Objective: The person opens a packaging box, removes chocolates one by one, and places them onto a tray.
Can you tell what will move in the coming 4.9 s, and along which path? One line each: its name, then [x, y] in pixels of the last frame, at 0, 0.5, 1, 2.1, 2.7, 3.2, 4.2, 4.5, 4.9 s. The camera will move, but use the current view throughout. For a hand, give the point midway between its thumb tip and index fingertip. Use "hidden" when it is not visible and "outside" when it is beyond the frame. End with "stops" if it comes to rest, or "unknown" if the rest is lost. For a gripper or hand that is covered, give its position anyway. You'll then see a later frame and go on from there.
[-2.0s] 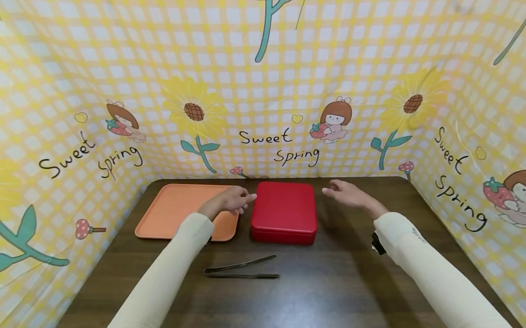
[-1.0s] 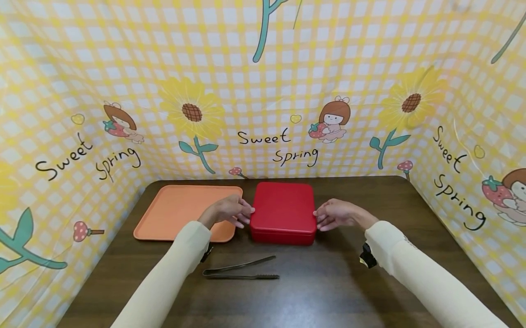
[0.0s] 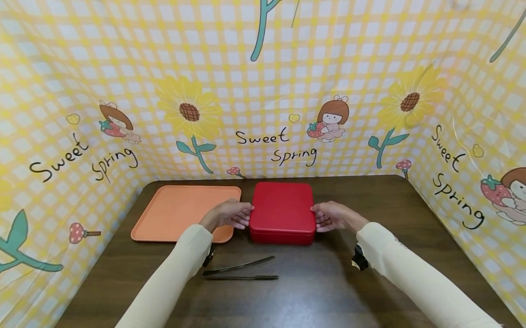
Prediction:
red square box lid: [283, 207] [283, 207] [283, 207] [284, 204] [284, 197] [285, 194] [285, 185] [284, 182] [285, 174]
left hand: [245, 212] [244, 211] [245, 211] [245, 205] [247, 192] [247, 187] [244, 180] stops
right hand: [303, 212] [303, 212] [303, 211] [303, 206] [306, 196] [305, 191] [308, 183] [306, 182] [306, 178]

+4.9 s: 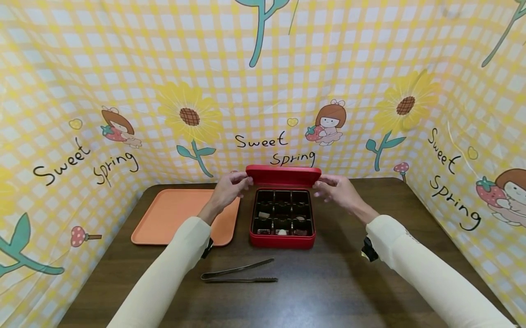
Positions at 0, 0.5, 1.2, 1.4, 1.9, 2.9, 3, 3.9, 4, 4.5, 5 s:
red square box lid: [284, 177] [283, 179] [282, 184] [283, 187] [284, 190] [314, 184] [322, 184] [354, 197] [355, 199] [355, 205] [357, 208]
left hand: [245, 179] [243, 178] [244, 180] [245, 181] [247, 184] [247, 193] [246, 198] [241, 237] [240, 241] [239, 259] [233, 269]
right hand: [305, 180] [304, 181] [304, 183] [304, 183] [305, 187] [331, 184] [338, 185] [369, 198] [369, 200] [372, 202] [373, 205]

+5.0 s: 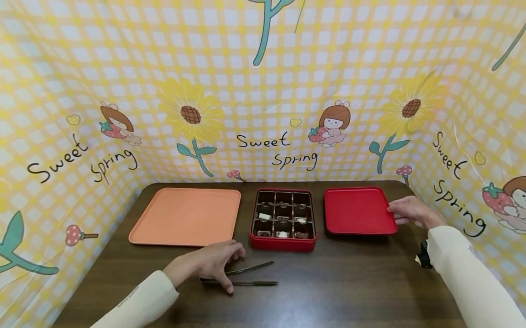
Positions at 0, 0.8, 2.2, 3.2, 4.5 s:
metal tongs: [240, 276] [241, 277] [244, 263] [247, 213] [252, 192]
left hand: [233, 272] [226, 277] [229, 262] [237, 215] [241, 190]
right hand: [376, 208] [375, 212] [358, 195] [303, 205] [303, 206]

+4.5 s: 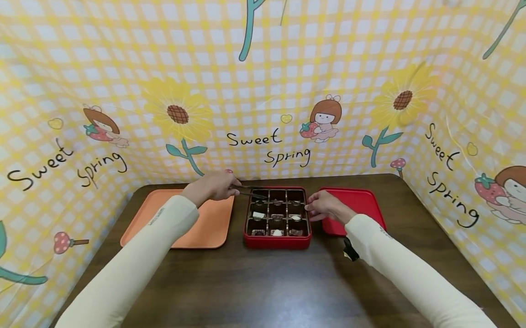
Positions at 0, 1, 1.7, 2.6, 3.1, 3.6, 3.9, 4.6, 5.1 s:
metal tongs: [244, 191] [248, 191] [252, 193] [251, 193] [242, 188] [231, 180] [215, 185] [204, 195] [206, 196]
dark square chocolate: hidden hidden [258, 202] [258, 200] [256, 197] [249, 189] [231, 191] [220, 202] [221, 202]
left hand: [233, 189] [232, 195] [235, 194] [234, 190] [229, 192] [218, 183] [204, 185] [194, 195] [194, 196]

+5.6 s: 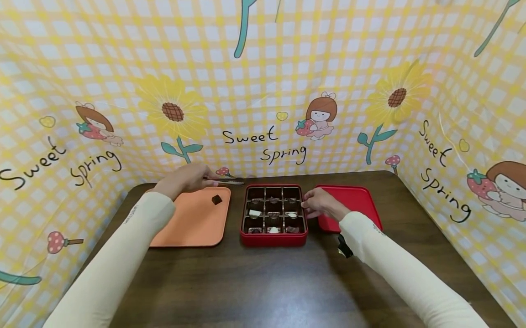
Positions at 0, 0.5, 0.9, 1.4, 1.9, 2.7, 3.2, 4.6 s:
metal tongs: [222, 180] [244, 183] [257, 186] [261, 189] [264, 191] [266, 191] [266, 192] [263, 185]
left hand: [210, 183] [234, 184] [245, 188] [246, 193] [249, 192] [249, 191] [250, 193] [245, 185]

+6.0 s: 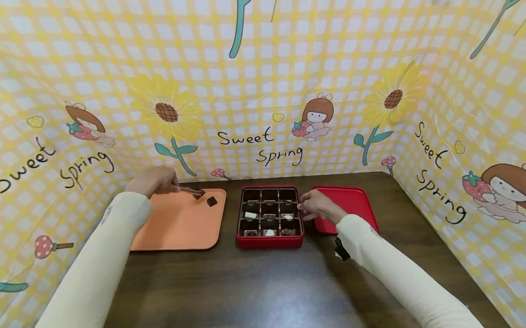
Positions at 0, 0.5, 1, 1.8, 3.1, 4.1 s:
metal tongs: [186, 189] [180, 195] [201, 187] [236, 176] [277, 191] [282, 193]

